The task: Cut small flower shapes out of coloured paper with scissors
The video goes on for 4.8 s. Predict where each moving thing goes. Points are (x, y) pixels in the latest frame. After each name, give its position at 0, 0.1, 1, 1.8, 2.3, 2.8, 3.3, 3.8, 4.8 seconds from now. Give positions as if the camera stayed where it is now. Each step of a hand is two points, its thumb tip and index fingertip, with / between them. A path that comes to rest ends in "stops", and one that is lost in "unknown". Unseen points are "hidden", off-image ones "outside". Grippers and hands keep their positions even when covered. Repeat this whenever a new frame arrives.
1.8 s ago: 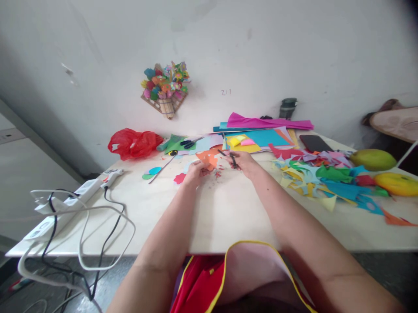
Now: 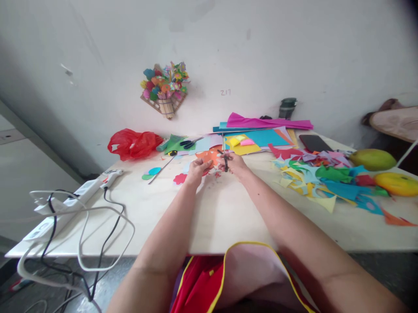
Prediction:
black-handled scissors: (225, 155) (225, 156) (228, 168) (222, 175) stops
orange paper flower: (213, 162) (210, 160) (198, 160) (201, 167) (205, 170) stops
left hand: (215, 161)/(211, 162) (213, 160)/(209, 161) (201, 162)/(197, 163) (201, 169)/(198, 169) (203, 173)/(201, 172) stops
right hand: (215, 160)/(220, 157) (215, 159)/(219, 160) (221, 174)/(230, 175) (220, 187)/(223, 183) (221, 189)/(225, 184) (222, 189)/(224, 184) stops

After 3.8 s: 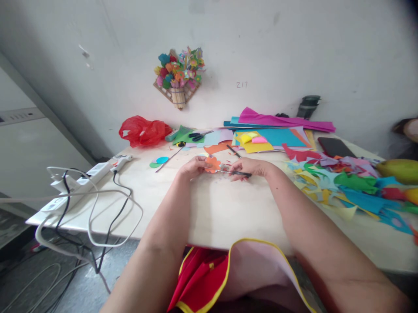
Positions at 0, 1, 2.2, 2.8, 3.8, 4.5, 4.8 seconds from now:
black-handled scissors: (233, 172) (232, 172) (232, 171) (232, 171) (230, 172) (238, 169) (234, 162)
orange paper flower: (212, 164) (212, 164) (212, 163) (212, 163) (212, 161) (209, 157) (208, 156)
right hand: (228, 184)/(229, 178) (228, 183)/(229, 178) (228, 182)/(229, 178) (228, 182)/(229, 177) (225, 182)/(229, 176) (229, 178)/(236, 175) (225, 167)/(232, 167)

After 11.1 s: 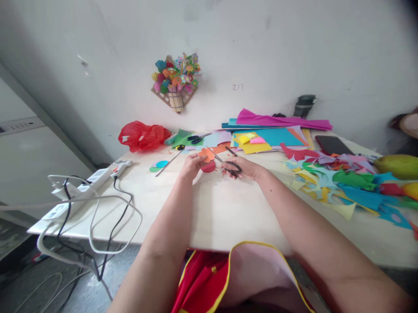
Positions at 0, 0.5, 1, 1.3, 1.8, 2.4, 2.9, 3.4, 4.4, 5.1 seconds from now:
black-handled scissors: (226, 163) (225, 162) (224, 162) (224, 163) (225, 163) (225, 163) (225, 164) (229, 166) (237, 170) (237, 172)
orange paper flower: (207, 156) (207, 155) (208, 155) (207, 155) (207, 156) (207, 156) (207, 156) (203, 156) (210, 164) (211, 166)
left hand: (207, 157)/(204, 156) (207, 156)/(206, 155) (208, 156)/(206, 155) (208, 156)/(205, 155) (207, 156)/(205, 155) (207, 156)/(204, 157) (206, 157)/(204, 157) (203, 157)/(199, 158) (207, 166)/(205, 165) (208, 168)/(208, 165)

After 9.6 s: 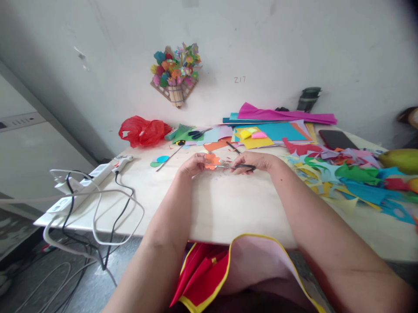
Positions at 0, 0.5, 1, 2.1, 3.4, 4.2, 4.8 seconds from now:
orange paper flower: (211, 161) (211, 162) (211, 160) (204, 152) (217, 151) (214, 151) (220, 156)
left hand: (208, 163)/(208, 161) (208, 163)/(207, 161) (208, 162)/(207, 160) (204, 153)/(202, 152) (217, 154)/(212, 155) (216, 156)/(210, 156) (220, 157)/(214, 158)
right hand: (231, 177)/(233, 175) (230, 178)/(233, 176) (228, 178)/(231, 175) (232, 168)/(242, 169) (225, 154)/(226, 154) (233, 148)/(233, 147) (223, 157)/(228, 157)

